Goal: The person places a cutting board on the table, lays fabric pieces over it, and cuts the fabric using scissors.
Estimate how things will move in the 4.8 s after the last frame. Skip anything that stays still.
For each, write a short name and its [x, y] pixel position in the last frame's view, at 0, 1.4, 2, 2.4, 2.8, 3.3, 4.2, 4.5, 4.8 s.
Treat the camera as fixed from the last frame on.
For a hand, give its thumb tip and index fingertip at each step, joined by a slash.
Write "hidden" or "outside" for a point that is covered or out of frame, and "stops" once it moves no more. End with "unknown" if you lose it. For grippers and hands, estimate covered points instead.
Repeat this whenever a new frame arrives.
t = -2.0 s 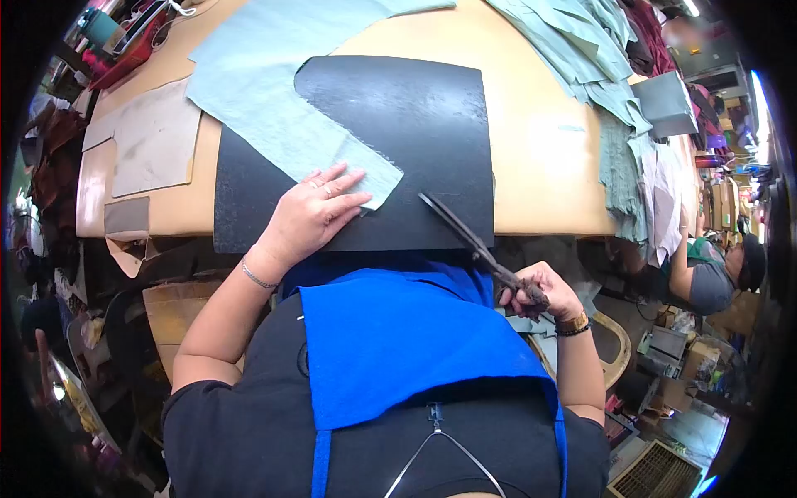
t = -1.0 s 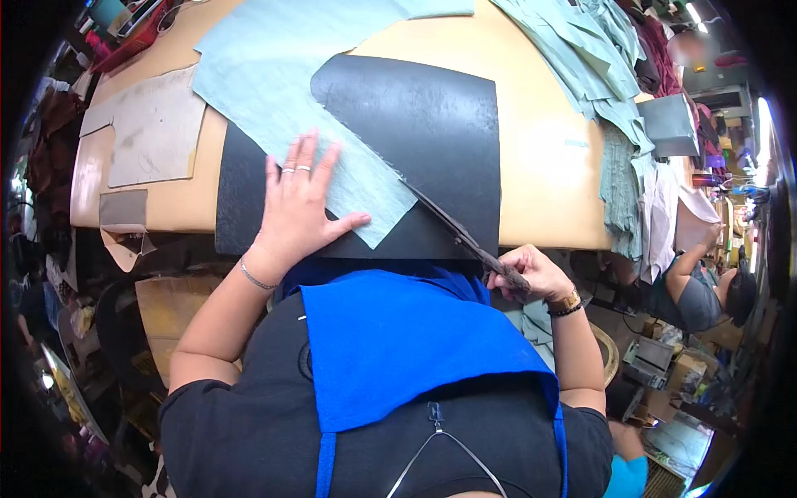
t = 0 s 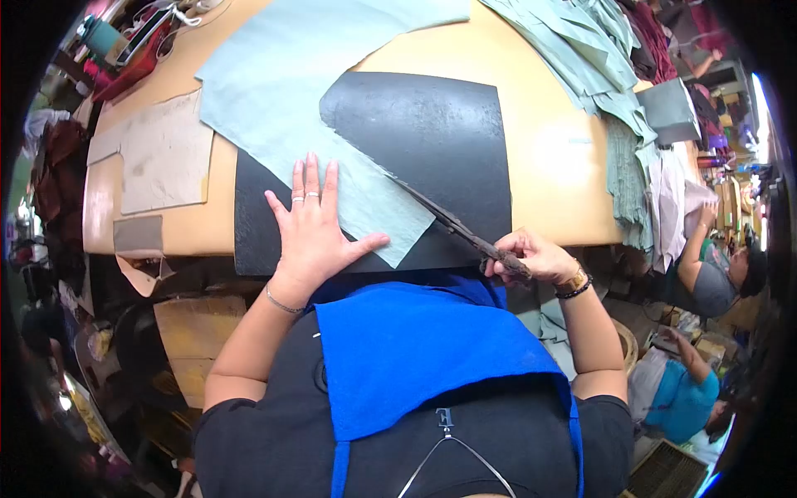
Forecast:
large dark metal scissors: [463, 232] [443, 210] [428, 201] [431, 203] [428, 205] [421, 214] [408, 224] [416, 243] [419, 247]
light green fabric piece: [276, 90] [288, 83] [290, 80] [290, 83] [290, 93] [296, 99] [307, 110] [310, 114] [319, 118]
left hand: [381, 240]/[328, 162] [352, 197]/[300, 138] [356, 208]/[300, 141] [360, 213]/[302, 146] [364, 221]/[309, 152] [361, 215]/[314, 150] unknown
right hand: [494, 270]/[490, 273] [476, 247]/[475, 252] [460, 233]/[459, 241] [464, 235]/[462, 243] [461, 238]/[458, 245] [454, 250]/[452, 258] [436, 258]/[430, 267] [437, 278]/[434, 286] [436, 282]/[430, 288]

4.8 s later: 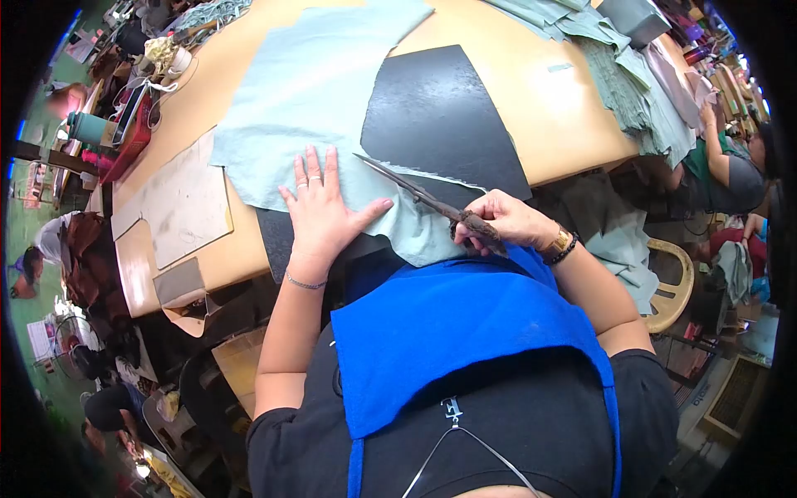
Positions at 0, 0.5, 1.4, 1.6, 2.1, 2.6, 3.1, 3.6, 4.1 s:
large dark metal scissors: [432, 202] [447, 203] [464, 201] [464, 200] [467, 199] [471, 202] [473, 196] [478, 193] [481, 190]
light green fabric piece: [307, 121] [322, 122] [344, 120] [343, 121] [341, 122] [340, 123] [349, 125] [359, 128] hidden
right hand: [458, 229]/[457, 239] [475, 236]/[472, 247] [491, 229]/[487, 246] [491, 228]/[486, 246] [492, 226]/[486, 244] [491, 236]/[485, 248] [494, 236]/[487, 247] [497, 227]/[488, 242] [498, 225]/[488, 242]

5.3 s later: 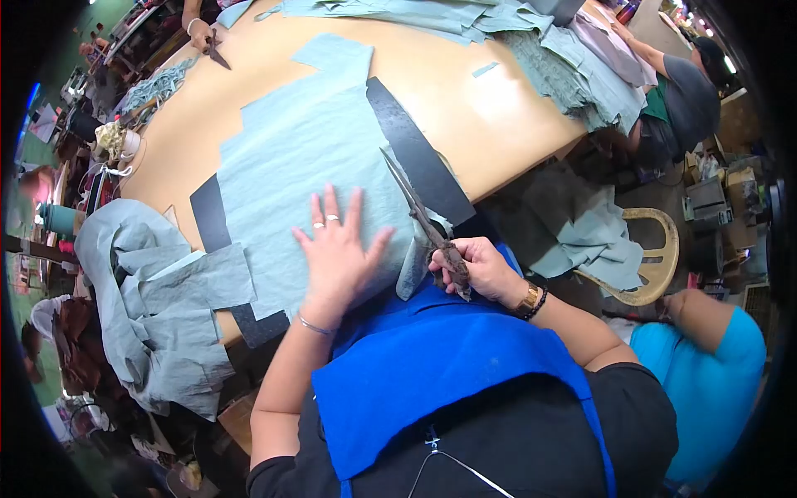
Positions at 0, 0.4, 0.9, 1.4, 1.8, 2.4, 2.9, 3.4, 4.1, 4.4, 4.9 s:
large dark metal scissors: [427, 223] [424, 213] [423, 210] [423, 205] [423, 200] [429, 203] stops
light green fabric piece: [319, 181] [323, 179] [323, 182] [323, 184] [322, 187] [334, 189] [342, 176] [342, 188] [342, 205] [352, 213] [348, 205]
left hand: [392, 236]/[353, 190] [375, 238]/[342, 189] unknown
right hand: [437, 255]/[434, 268] [435, 238]/[431, 258] [435, 237]/[432, 253] [434, 231]/[432, 247] [434, 227]/[429, 240] [441, 236]/[440, 250] [445, 231]/[441, 245] [447, 235]/[446, 250] [443, 237]/[442, 251] stops

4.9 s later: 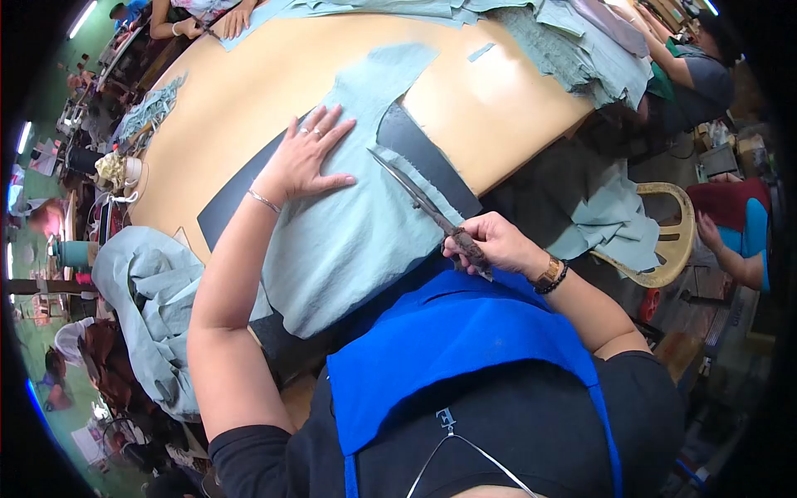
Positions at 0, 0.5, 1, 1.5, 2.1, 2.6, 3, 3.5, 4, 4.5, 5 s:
light green fabric piece: [351, 212] [357, 219] [364, 228] [361, 225] [371, 229] [375, 231] [377, 233] [381, 235] [391, 238] [393, 230] [391, 227]
left hand: [355, 179]/[352, 121] [366, 188]/[344, 131] [378, 196]/[344, 141] [356, 170]/[336, 144] [372, 184]/[349, 137] unknown
right hand: [448, 244]/[444, 251] [449, 241]/[446, 251] [447, 243]/[443, 252] [448, 240]/[444, 250] [448, 236]/[445, 248] [448, 230]/[447, 248] [453, 236]/[454, 246] [451, 237]/[452, 251] [449, 235]/[446, 252] [448, 238]/[446, 253] [442, 229]/[442, 246]

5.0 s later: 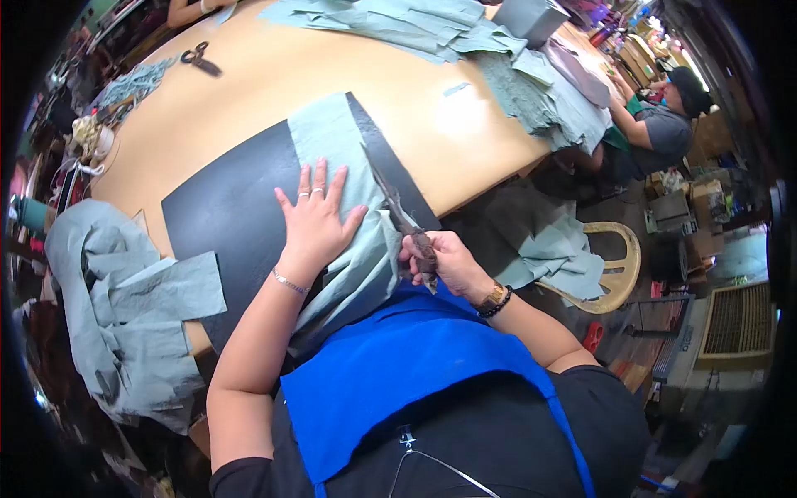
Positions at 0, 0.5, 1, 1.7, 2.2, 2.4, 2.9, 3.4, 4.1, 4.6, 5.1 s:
large dark metal scissors: [398, 214] [401, 217] [400, 215] [401, 215] [399, 210] [402, 208] [400, 194] [399, 194] [453, 200] [426, 228] [417, 222]
light green fabric piece: [355, 237] [359, 243] [363, 250] [364, 246] [365, 244] [362, 231] [351, 217] [350, 215] [309, 241] [277, 252] [281, 252]
right hand: [406, 239]/[403, 257] [409, 235]/[406, 256] [410, 233]/[406, 254] [411, 240]/[408, 255] [408, 234]/[401, 250] [409, 226]/[401, 247] [406, 215]/[397, 241] [403, 214]/[388, 231] [472, 222]/[459, 246] [451, 250]/[449, 267] [446, 257]/[446, 267]

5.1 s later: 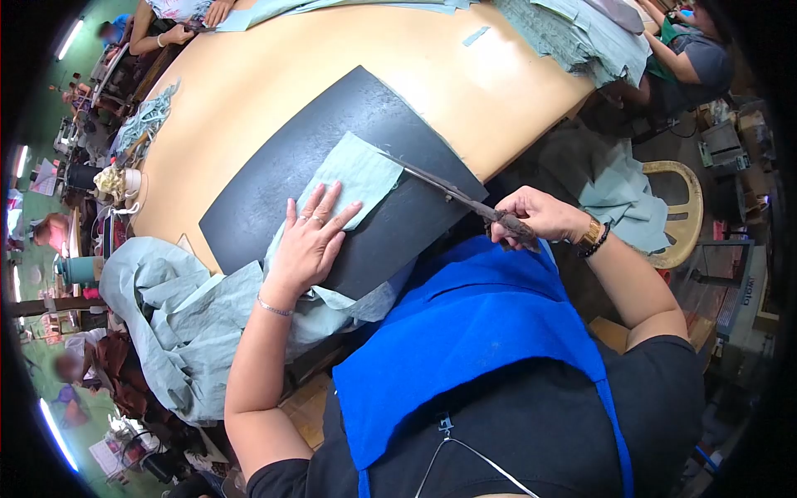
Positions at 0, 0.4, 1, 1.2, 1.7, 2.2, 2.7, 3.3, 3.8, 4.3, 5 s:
large dark metal scissors: [458, 195] [457, 194] [465, 194] [463, 193] [462, 189] [466, 190] [475, 164] [466, 138] [323, 203] [328, 187] [519, 107]
light green fabric piece: [319, 250] [322, 249] [327, 249] [330, 249] [343, 250] [327, 249] [311, 249] [342, 219] [353, 224] [353, 224] [266, 209]
crumpled bundle of green fabric: [177, 324] [177, 324] [177, 324] [177, 324] [177, 324] [177, 324] [177, 324] [177, 324] [159, 339] [169, 319] [161, 319]
right hand: [494, 231]/[496, 240] [491, 229]/[495, 241] [498, 226]/[501, 238] [497, 226]/[500, 238] [496, 228]/[499, 237] [497, 223]/[499, 233] [505, 201]/[506, 213] [488, 193]/[483, 192] [369, 238]/[370, 238] [365, 227]/[362, 227] [523, 141]/[511, 143]

